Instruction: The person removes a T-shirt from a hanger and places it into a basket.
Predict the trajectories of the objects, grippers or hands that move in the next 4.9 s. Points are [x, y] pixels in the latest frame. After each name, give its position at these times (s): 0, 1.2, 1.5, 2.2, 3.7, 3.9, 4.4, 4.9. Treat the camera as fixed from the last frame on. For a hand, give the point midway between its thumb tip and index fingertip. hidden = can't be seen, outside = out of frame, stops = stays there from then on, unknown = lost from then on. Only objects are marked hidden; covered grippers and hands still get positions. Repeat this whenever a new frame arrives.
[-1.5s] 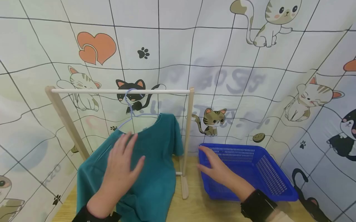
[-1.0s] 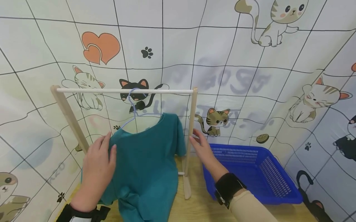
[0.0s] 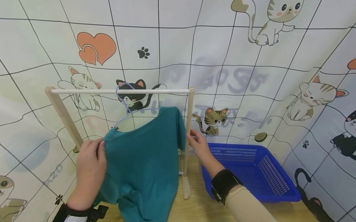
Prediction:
teal T-shirt: [142, 165] [138, 185] [134, 188] [150, 201] [162, 203] [162, 203] [161, 203] [163, 206]
light blue wire hanger: [133, 120] [127, 147] [119, 152] [160, 179] [187, 188] [193, 186] [196, 180] [191, 188]
left hand: [105, 141] [94, 167] [85, 171] [128, 186] [128, 188] [124, 186] [123, 186] [129, 181]
right hand: [190, 132] [206, 136] [213, 136] [180, 174] [203, 184] [208, 182] [213, 176] [205, 183]

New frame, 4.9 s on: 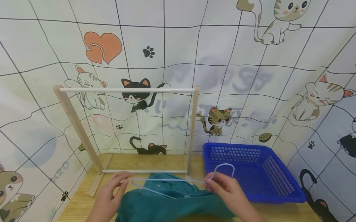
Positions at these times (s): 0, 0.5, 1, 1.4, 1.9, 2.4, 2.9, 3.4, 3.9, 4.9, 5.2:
teal T-shirt: [167, 204] [169, 202] [170, 203] [171, 201] stops
light blue wire hanger: [195, 187] [189, 196] [185, 192] [180, 186] [176, 184] [167, 181] [160, 174] [153, 164] [151, 164] [133, 146] [136, 145]
left hand: [133, 179] [155, 190] [154, 198] [144, 191] [137, 188] [126, 185] [119, 181] [113, 177] [111, 177] [95, 169] [99, 168]
right hand: [209, 182] [199, 188] [198, 185] [208, 180] [213, 181] [223, 179] [228, 178] [227, 178] [217, 181] [203, 140] [199, 123]

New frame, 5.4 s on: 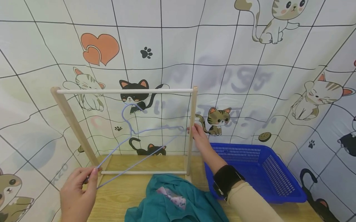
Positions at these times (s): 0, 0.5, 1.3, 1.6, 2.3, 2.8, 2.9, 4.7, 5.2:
light blue wire hanger: [137, 146] [141, 144] [146, 122] [149, 128] stops
left hand: [100, 170] [107, 166] [116, 142] [119, 145] [121, 146] [119, 145] [118, 147] unknown

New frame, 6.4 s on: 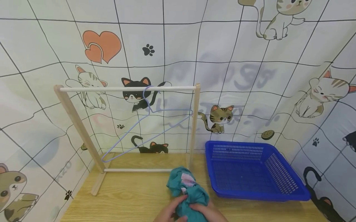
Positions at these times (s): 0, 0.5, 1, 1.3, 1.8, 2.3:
teal T-shirt: [189, 195] [193, 195] [198, 190] [217, 180] [240, 168] hidden
left hand: [189, 205] [165, 189] [162, 191] [161, 192] [162, 195] unknown
right hand: [192, 201] [199, 197] [204, 191] [223, 175] [249, 162] unknown

